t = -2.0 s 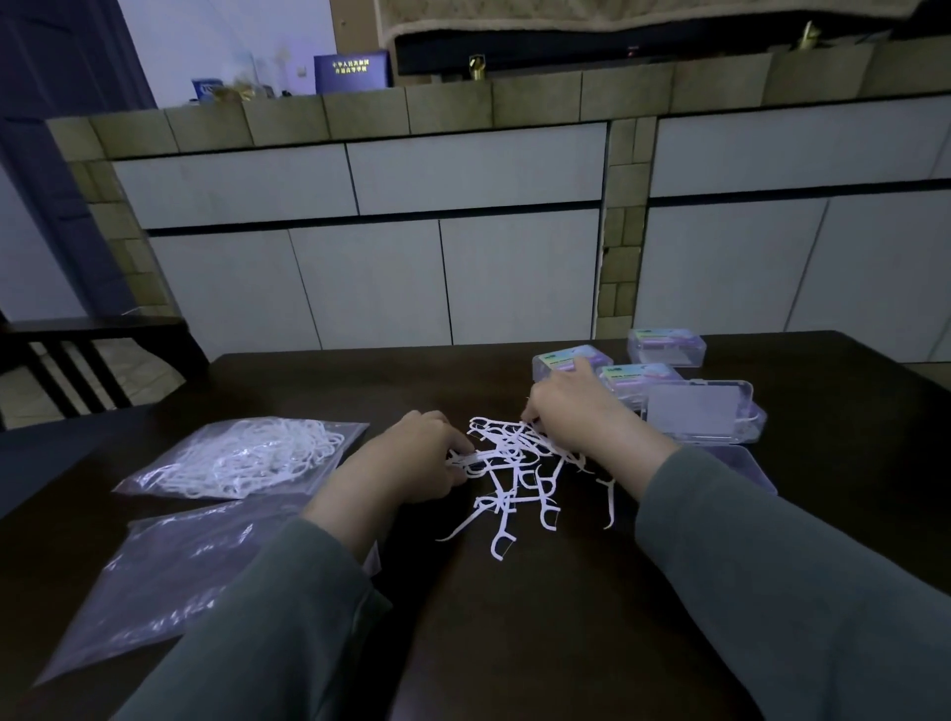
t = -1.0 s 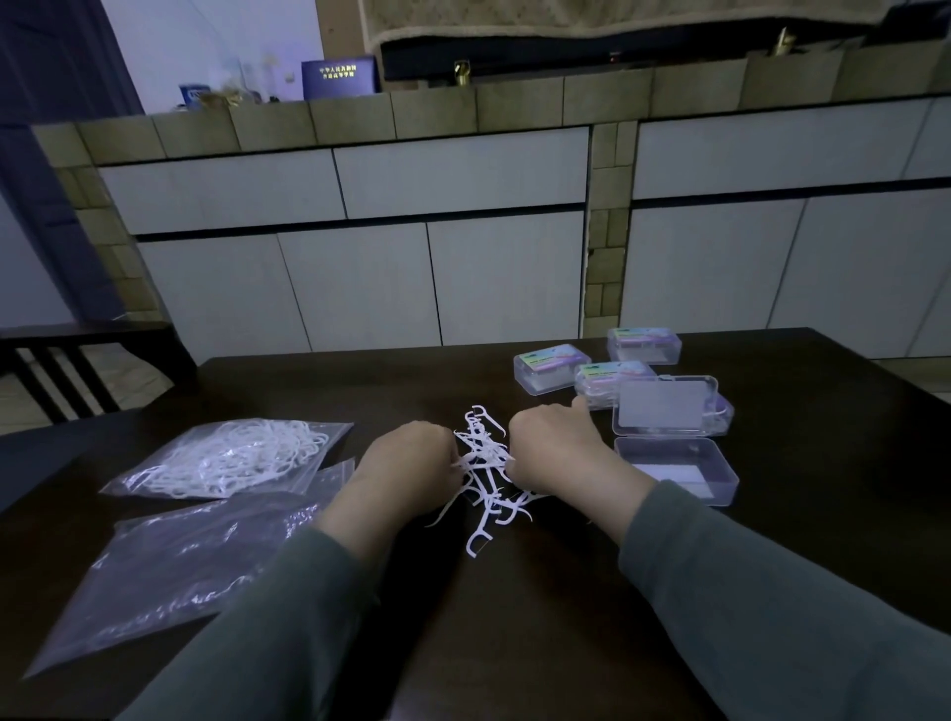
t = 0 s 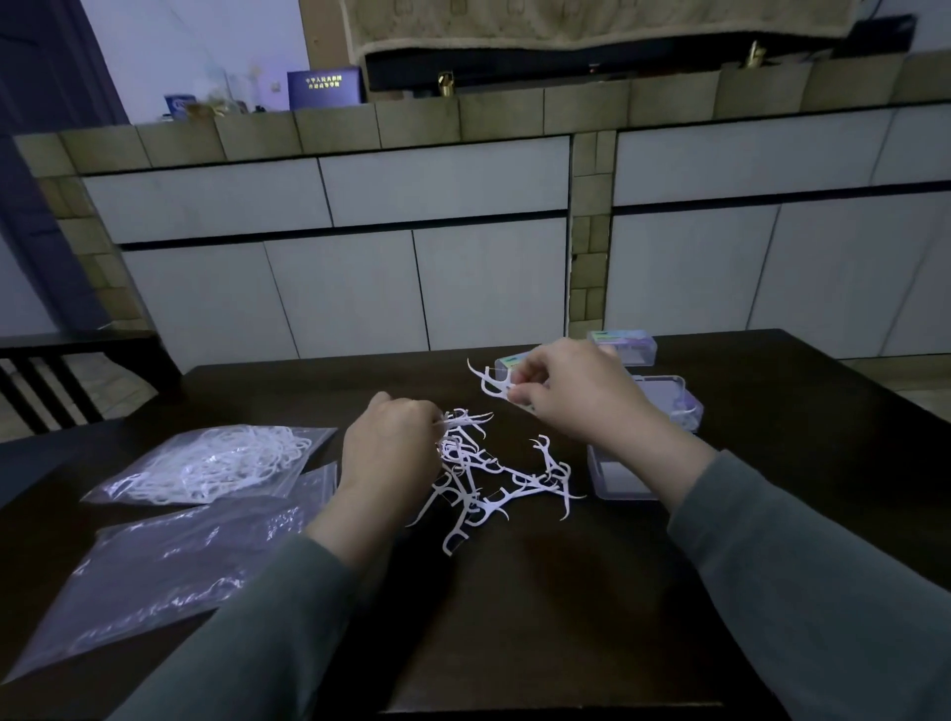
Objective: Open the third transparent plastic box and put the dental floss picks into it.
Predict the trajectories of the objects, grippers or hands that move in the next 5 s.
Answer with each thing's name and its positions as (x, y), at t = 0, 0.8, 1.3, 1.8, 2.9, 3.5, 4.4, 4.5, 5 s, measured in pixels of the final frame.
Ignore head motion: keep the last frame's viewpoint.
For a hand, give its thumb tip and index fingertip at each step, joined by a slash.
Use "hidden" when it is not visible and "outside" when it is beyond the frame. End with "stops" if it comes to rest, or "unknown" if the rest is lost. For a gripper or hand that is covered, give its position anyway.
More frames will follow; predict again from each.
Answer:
open clear plastic box: (632, 468) (632, 468) (632, 468) (661, 457) (659, 444) stops
bunch of white floss picks: (495, 384) (633, 417) (626, 439) (656, 461) hidden hidden hidden hidden hidden
bunch of white floss picks: (461, 421) (565, 379) (618, 392) (653, 416) (664, 461) (653, 472) hidden hidden hidden
left hand: (432, 414)/(438, 418) (541, 372)/(541, 368) (593, 389)/(592, 384) (638, 409)/(632, 403) (668, 454)/(663, 455) (627, 448)/(642, 453) (441, 430)/(464, 421) (421, 436)/(438, 427) (444, 448)/(430, 442)
right hand: (502, 379)/(507, 376) (642, 412)/(643, 405) (643, 443)/(635, 433) (673, 498)/(692, 449) (675, 494)/(666, 413) (673, 495)/(664, 412) (554, 459)/(556, 418) (525, 444)/(535, 414) (470, 500)/(532, 479)

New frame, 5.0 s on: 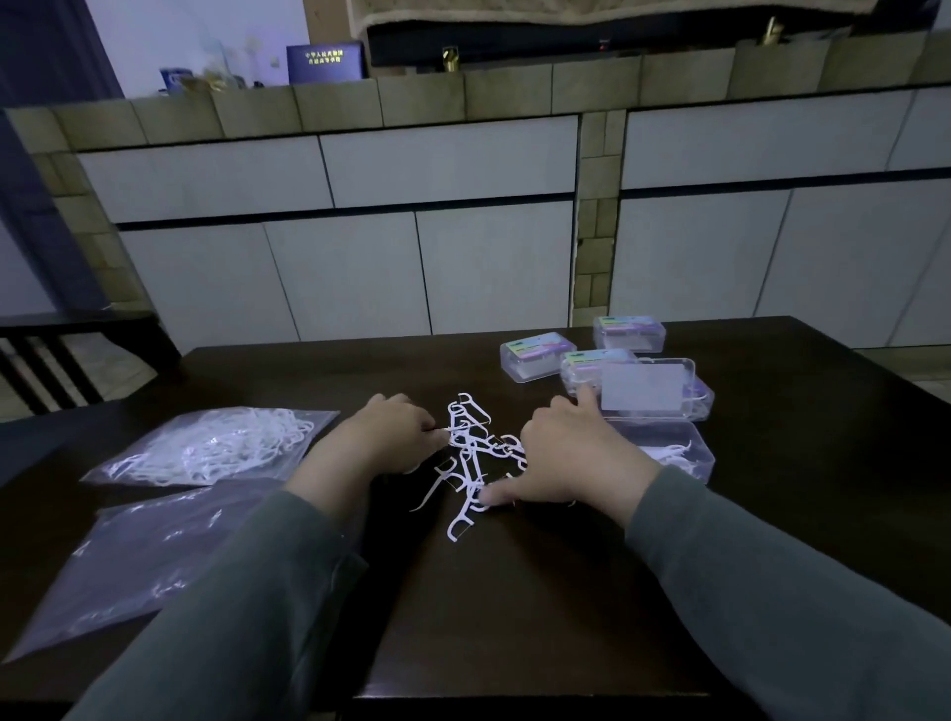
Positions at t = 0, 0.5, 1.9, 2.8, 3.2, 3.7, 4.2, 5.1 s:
open clear plastic box: (655, 433) (655, 433) (655, 433) (655, 433) (655, 433) (685, 433) (695, 433) (686, 434)
bunch of white floss picks: (507, 450) (503, 474) (615, 381) (623, 436) (628, 453) (652, 455) hidden hidden
bunch of white floss picks: (464, 437) (457, 459) (557, 373) (593, 369) (597, 372) (658, 366) (686, 430) (708, 454)
left hand: (449, 432)/(434, 427) (446, 460)/(439, 465) (539, 384)/(540, 388) (577, 385)/(576, 393) (579, 390)/(579, 396) (634, 385)/(635, 390) (658, 437)/(657, 430) (670, 433)/(671, 435)
right hand: (476, 486)/(539, 465) (511, 465)/(521, 452) (616, 387)/(612, 374) (622, 425)/(613, 411) (630, 429)/(625, 426) (678, 467)/(684, 406) (686, 483)/(681, 403) (678, 476)/(685, 396)

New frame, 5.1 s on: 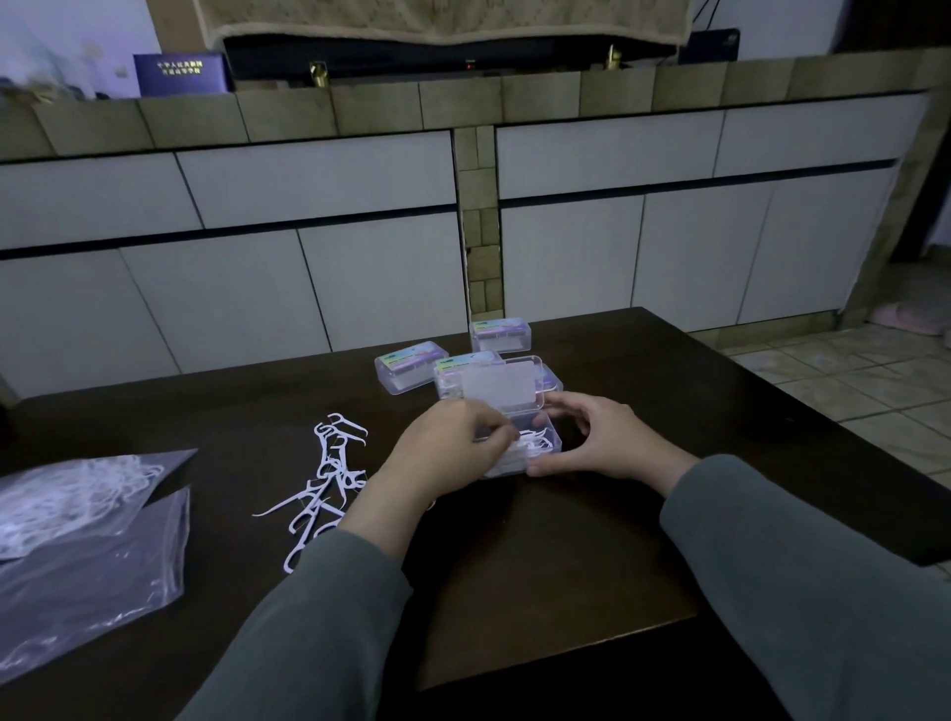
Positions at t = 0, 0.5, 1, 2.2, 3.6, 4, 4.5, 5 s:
open clear plastic box: (514, 425) (485, 436) (485, 436) (485, 436) (485, 436) (485, 436) (485, 436) (515, 425)
bunch of white floss picks: (528, 442) (481, 454) (481, 454) (481, 454) hidden hidden hidden hidden
bunch of white floss picks: hidden hidden (377, 483) (378, 490) (383, 469) (458, 417) (496, 444) (527, 442)
bunch of white floss picks: (309, 513) (309, 513) (303, 511) (302, 500) (338, 484) (379, 430) (468, 388) (529, 387)
left hand: (515, 425)/(520, 427) (401, 473)/(391, 441) (328, 542)/(279, 525) (307, 486)/(298, 502) (319, 487)/(312, 478) (354, 452)/(352, 449) (458, 405)/(451, 389) (512, 396)/(512, 393)
right hand: (524, 464)/(536, 389) (436, 478)/(433, 420) (360, 492)/(407, 459) (400, 475)/(406, 456) (410, 453)/(404, 438) (489, 425)/(476, 398) (499, 418)/(499, 418) (527, 474)/(540, 367)

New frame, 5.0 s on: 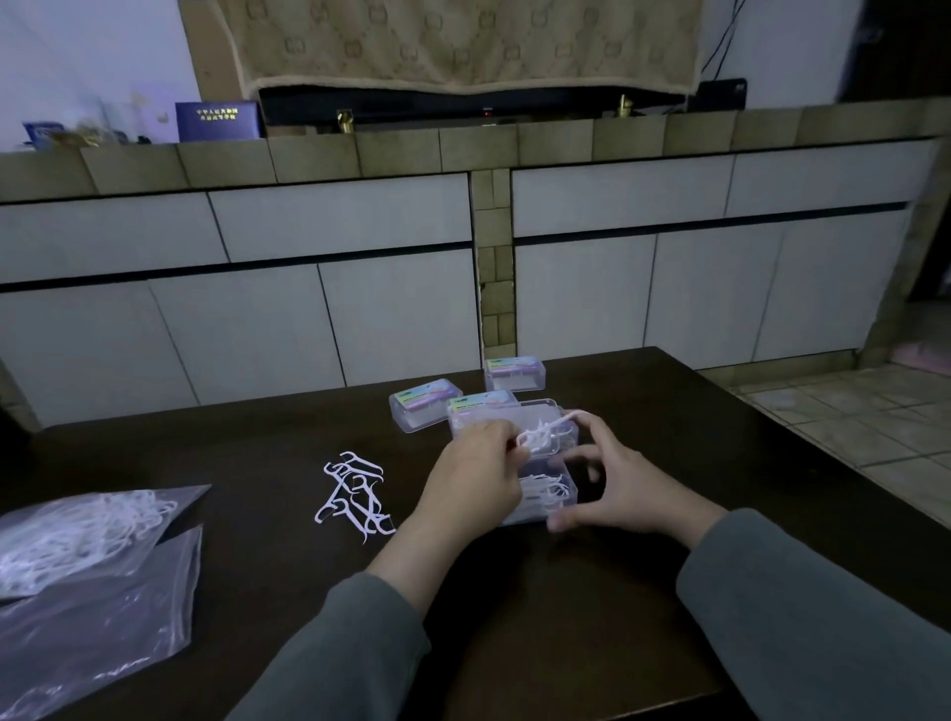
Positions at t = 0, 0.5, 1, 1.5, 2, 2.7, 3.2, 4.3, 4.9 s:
open clear plastic box: (532, 476) (527, 472) (535, 466) (526, 473) (509, 475) stops
bunch of white floss picks: (545, 434) (529, 481) (552, 487) (515, 494) (515, 494) (515, 494) (515, 494) hidden hidden
bunch of white floss picks: hidden hidden hidden (364, 515) (364, 515) (366, 492) (385, 512) (408, 467) (499, 457)
bunch of white floss picks: hidden hidden hidden (354, 476) (354, 476) (353, 479) (350, 503) (356, 478) (445, 417)
left hand: (527, 442)/(527, 438) (507, 452)/(506, 447) (535, 475)/(547, 469) (502, 466)/(521, 462) (339, 465)/(362, 435) (327, 493)/(371, 451) (340, 488)/(361, 470) (343, 477)/(344, 472) (431, 429)/(431, 435)
right hand: (543, 524)/(555, 411) (541, 515)/(551, 426) (541, 509)/(550, 426) (541, 513)/(553, 424) (443, 504)/(452, 455) (351, 498)/(388, 482) (416, 496)/(414, 492) (432, 461)/(432, 437) (519, 454)/(507, 445)

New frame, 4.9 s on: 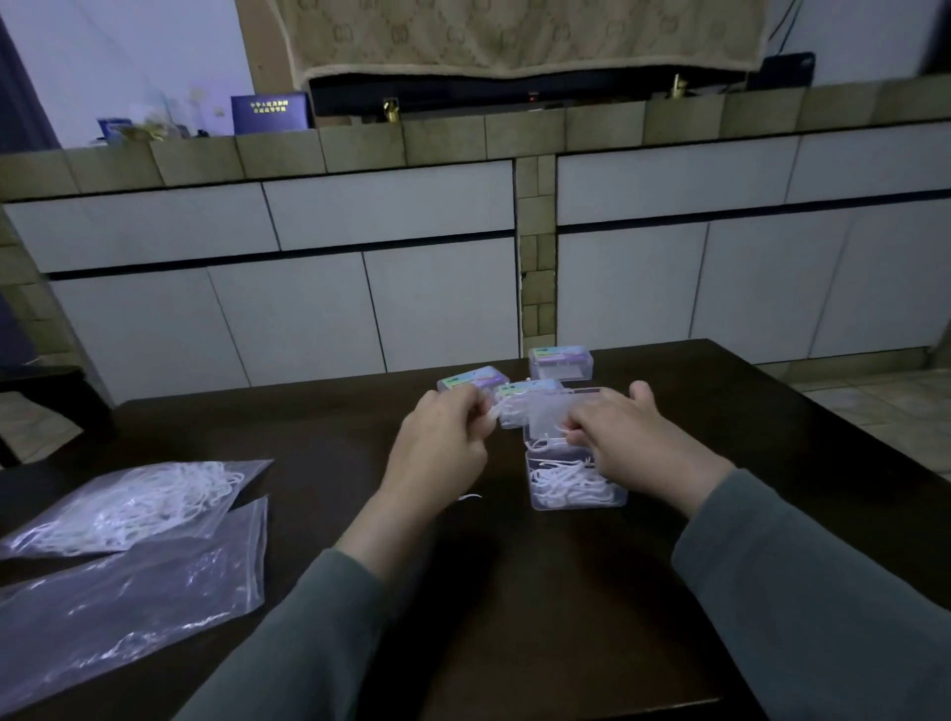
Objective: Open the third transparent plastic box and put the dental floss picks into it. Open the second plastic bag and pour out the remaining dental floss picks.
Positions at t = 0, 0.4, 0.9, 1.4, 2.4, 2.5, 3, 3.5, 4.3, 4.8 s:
bunch of white floss picks: (550, 444) (572, 474) (580, 479) hidden hidden hidden hidden hidden hidden hidden
bunch of white floss picks: (502, 401) (573, 400) (577, 410) (596, 446) (584, 474) (586, 475) (558, 483) (558, 483) hidden hidden
single white floss pick: (470, 497) (470, 497) (470, 497) (470, 497) (470, 497) (470, 497) (474, 505) (503, 449) (584, 472) hidden
left hand: (484, 413)/(486, 419) (557, 421)/(559, 427) (563, 426)/(565, 429) (584, 447)/(577, 445) (570, 462)/(575, 453) (572, 463)/(580, 452) (453, 498)/(459, 485) (476, 437)/(481, 438) (556, 445)/(558, 441) (371, 405)/(366, 406)
right hand: (571, 442)/(558, 433) (559, 456)/(558, 460) (594, 503)/(596, 435) (596, 507)/(595, 419) (597, 503)/(596, 419) (598, 503)/(597, 419) (587, 499)/(592, 415) (579, 501)/(584, 417) (580, 509)/(583, 420) (434, 490)/(431, 462)

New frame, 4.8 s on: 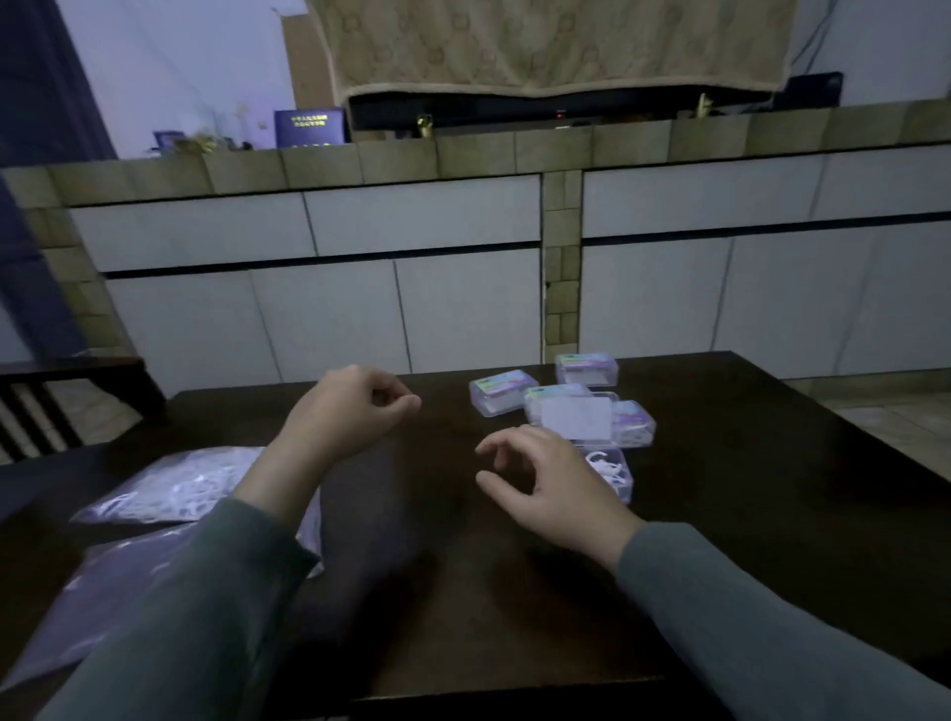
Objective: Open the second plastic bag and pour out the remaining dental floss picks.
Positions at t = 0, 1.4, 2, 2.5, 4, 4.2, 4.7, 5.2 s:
clear bag of floss picks: (175, 485) (330, 392) (355, 400) (361, 412) (359, 430) (363, 426) (359, 436) (356, 434)
left hand: (419, 398)/(413, 400) (353, 395)/(355, 409) (395, 411)/(391, 419) (391, 417)/(397, 431) (384, 435)/(376, 438) (384, 437)/(376, 441) (359, 421)/(358, 437) (337, 407)/(331, 401)
right hand: (477, 476)/(473, 451) (367, 374)/(355, 380) (395, 394)/(384, 393) (385, 412)/(370, 418) (373, 413)/(362, 421) (368, 410)/(353, 422) (361, 417)/(354, 441) (394, 411)/(394, 429)

